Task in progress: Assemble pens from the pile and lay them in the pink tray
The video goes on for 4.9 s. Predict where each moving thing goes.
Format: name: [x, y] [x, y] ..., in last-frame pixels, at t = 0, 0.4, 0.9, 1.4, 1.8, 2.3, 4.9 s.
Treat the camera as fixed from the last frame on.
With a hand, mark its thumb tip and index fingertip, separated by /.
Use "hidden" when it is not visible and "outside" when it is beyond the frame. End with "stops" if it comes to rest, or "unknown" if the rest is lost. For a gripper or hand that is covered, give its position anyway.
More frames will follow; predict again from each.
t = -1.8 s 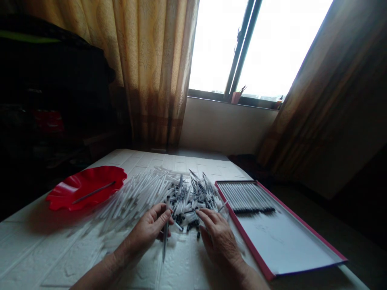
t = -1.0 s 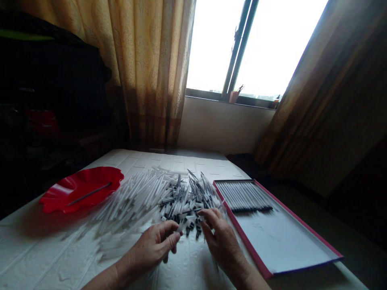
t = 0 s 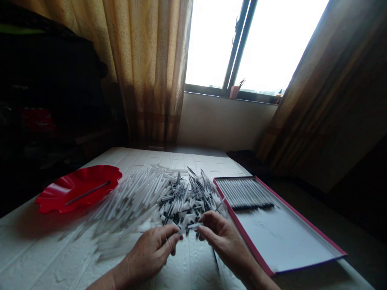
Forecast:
translucent pen with black ends: [173, 236] [166, 214] [168, 214] [173, 216] [185, 229] [188, 229] [267, 192]
left hand: [182, 234]/[181, 246] [166, 204]/[161, 206] [165, 204]/[160, 204] [171, 211]/[167, 212] [177, 233]/[174, 247] [177, 234]/[176, 248] unknown
right hand: [195, 225]/[199, 227] [195, 225]/[191, 224] [189, 228]/[186, 230] [194, 223]/[190, 223] [201, 219]/[199, 225] [202, 216]/[197, 224] [258, 183]/[259, 181]

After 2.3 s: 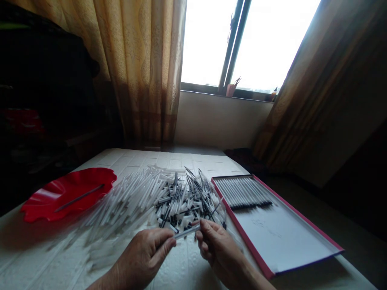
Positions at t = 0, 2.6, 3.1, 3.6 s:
translucent pen with black ends: [185, 233] [265, 190] stops
right hand: [200, 219]/[195, 226] [255, 181]/[257, 180] [248, 179]/[244, 180] [190, 201]/[184, 203]

